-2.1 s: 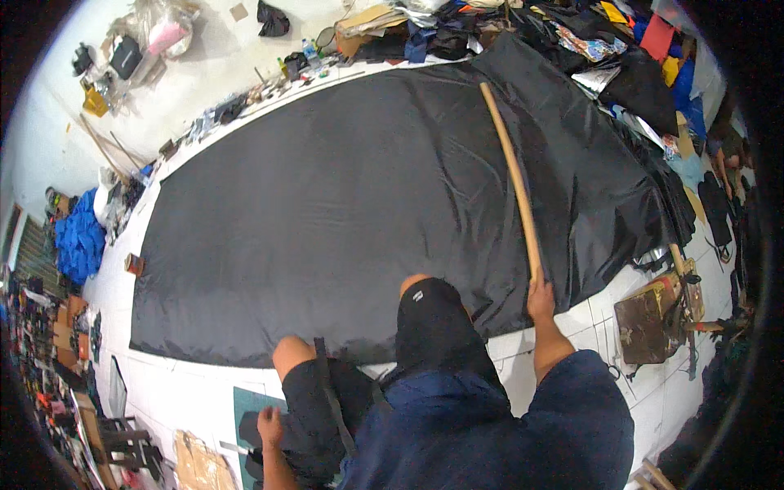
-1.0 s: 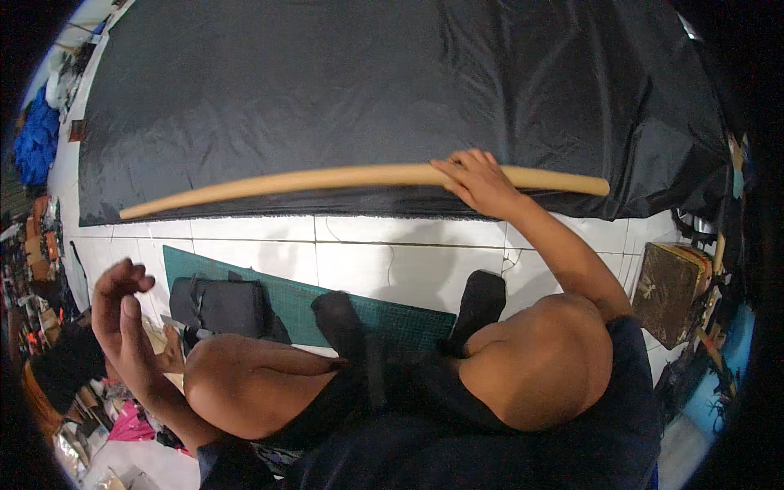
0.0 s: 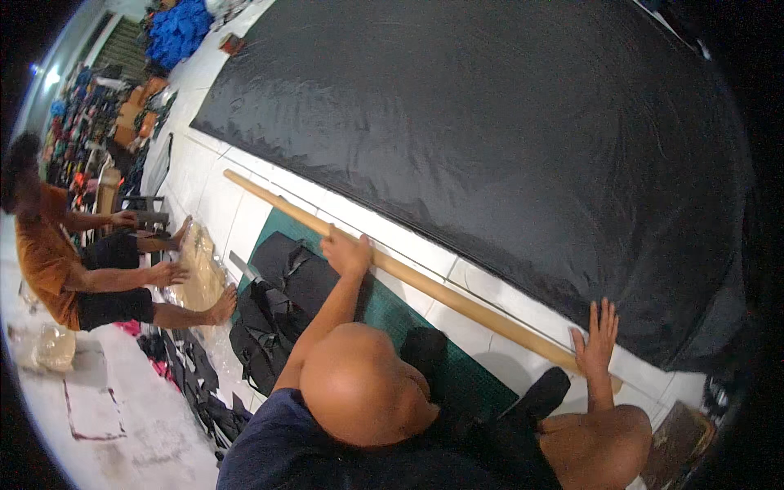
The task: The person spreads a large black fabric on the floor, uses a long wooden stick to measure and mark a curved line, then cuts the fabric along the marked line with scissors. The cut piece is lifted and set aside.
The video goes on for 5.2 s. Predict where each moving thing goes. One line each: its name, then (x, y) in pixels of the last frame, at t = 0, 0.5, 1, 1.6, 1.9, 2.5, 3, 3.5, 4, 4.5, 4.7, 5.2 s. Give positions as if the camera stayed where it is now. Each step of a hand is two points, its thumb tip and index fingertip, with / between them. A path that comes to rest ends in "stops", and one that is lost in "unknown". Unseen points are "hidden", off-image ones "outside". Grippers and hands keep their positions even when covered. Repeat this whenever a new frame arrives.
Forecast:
long wooden stick: (398, 268) (383, 273) (449, 303) (449, 272) stops
black-handled scissors: hidden hidden (631, 431) (631, 431) (631, 431) (620, 430) (622, 432) (580, 377) (580, 366) (584, 353) (588, 345) (594, 336)
black fabric with silver underside: (588, 196) (553, 188) (614, 230) (653, 250) (677, 249) (675, 272) stops
left hand: (360, 234)/(323, 228) (367, 195)/(361, 206) (354, 194)/(361, 193) (335, 184)/(325, 182) (443, 224)/(456, 201) (555, 329)/(572, 309) (566, 322)/(576, 313) (569, 325)/(583, 313) (563, 332)/(583, 314) (562, 334)/(582, 316) stops
right hand: (570, 318)/(589, 291) (592, 336)/(610, 320) (567, 371)/(590, 354) (561, 305)/(578, 286) (577, 338)/(591, 327) (604, 451)/(619, 442) (600, 459)/(611, 451) (556, 414)/(555, 419) (553, 384)/(548, 392) (550, 372)/(547, 384) (554, 363)/(551, 373) (557, 352)/(553, 362)

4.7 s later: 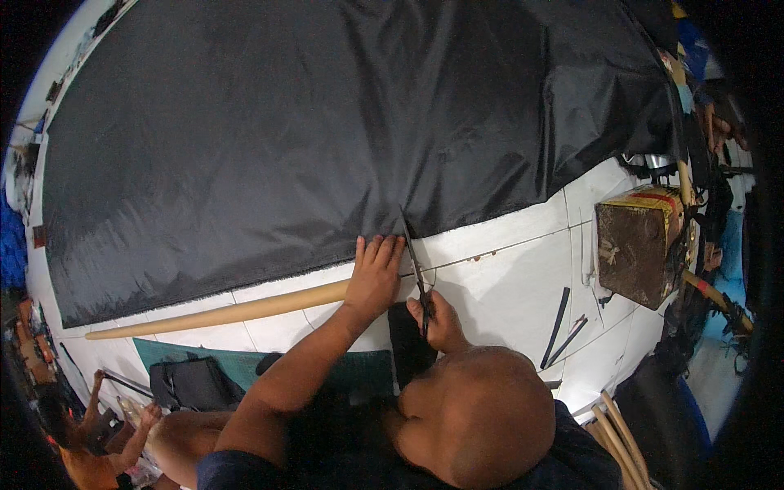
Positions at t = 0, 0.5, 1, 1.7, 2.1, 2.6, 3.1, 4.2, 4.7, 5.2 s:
black-handled scissors: (416, 269) (416, 256) (410, 220) (405, 175) (398, 153) (399, 135) (397, 136) (366, 60) (352, 6) outside
left hand: (395, 271)/(402, 237) (397, 273)/(401, 239) (394, 271)/(401, 241) (390, 274)/(396, 244) (391, 275)/(399, 241) (401, 277)/(402, 232) (423, 264)/(417, 214) (412, 287)/(420, 247) (410, 290)/(420, 250) (356, 65)/(324, 38)
right hand: (409, 301)/(421, 307) (404, 289)/(416, 294) (398, 251)/(407, 259) (383, 201)/(398, 220) (378, 173)/(390, 199) (384, 153)/(391, 183) (392, 154)/(405, 180) (359, 93)/(373, 122) (338, 24)/(351, 48) (335, 14)/(344, 37)

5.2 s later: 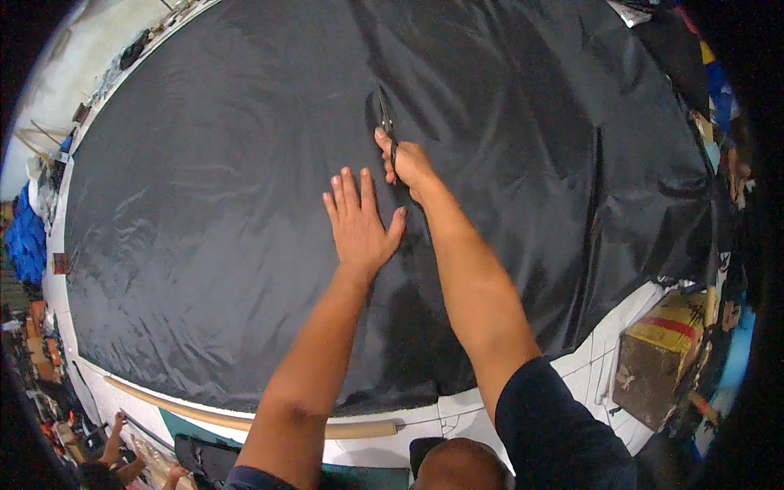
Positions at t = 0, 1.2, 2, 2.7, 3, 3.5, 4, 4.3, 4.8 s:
black-handled scissors: (387, 126) (369, 44) outside outside outside outside outside outside outside
left hand: (400, 208)/(364, 171) (417, 237)/(379, 203) (417, 244)/(380, 212) (413, 234)/(377, 204) (342, 50)/(323, 38) (352, 53)/(329, 40) (353, 63)/(330, 50) (356, 70)/(332, 57) unknown
right hand: (376, 131)/(386, 160) (387, 148)/(396, 167) (365, 76)/(381, 97) (354, 38)/(370, 57) (353, 36)/(366, 54) (359, 34)/(368, 50) (346, 12)/(358, 27) outside/(353, 13) outside

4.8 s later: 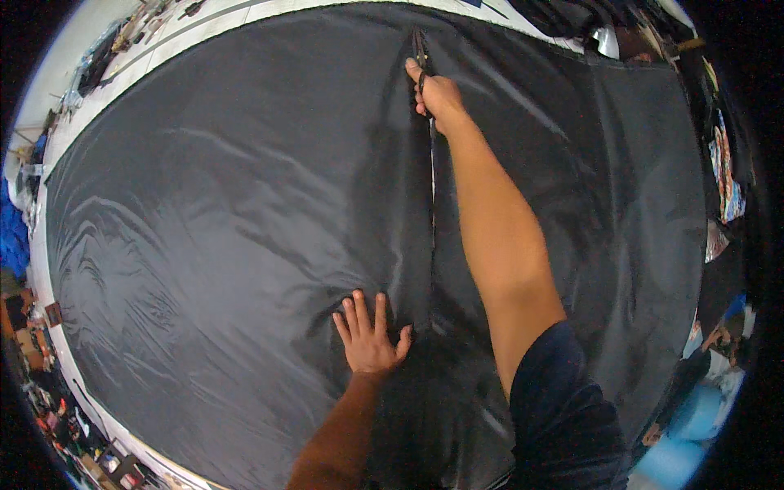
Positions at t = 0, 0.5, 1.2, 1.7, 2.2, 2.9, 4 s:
black-handled scissors: (421, 58) (419, 22) (504, 437) (527, 487) outside hidden outside
black fabric with silver underside: (588, 233) (588, 233) (588, 233) (588, 233) (588, 233) (588, 233) (565, 388)
right hand: (400, 65)/(411, 91) (420, 27)/(423, 49) (489, 430)/(508, 428) (475, 404)/(504, 404) (488, 473)/(503, 461) (459, 475)/(464, 472) (559, 468)/(554, 463)

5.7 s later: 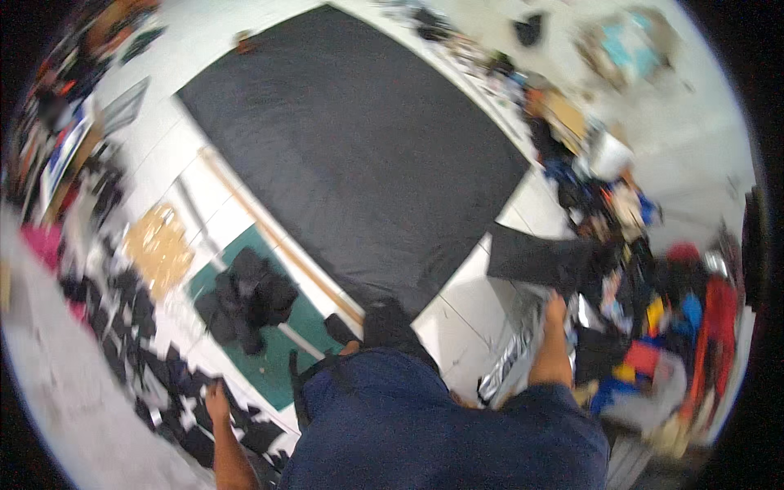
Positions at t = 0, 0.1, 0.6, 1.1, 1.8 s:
black fabric with silver underside: (545, 267) (516, 266) (507, 289) (470, 246) (384, 124)
left hand: (213, 396)/(207, 395) (225, 410)/(221, 408) (186, 332)/(189, 335) (138, 342)/(138, 342) (111, 70)/(113, 69)
right hand: (527, 294)/(524, 295) (534, 276)/(534, 280) (537, 198)/(540, 205) (481, 120)/(490, 131) (354, 46)/(368, 53)

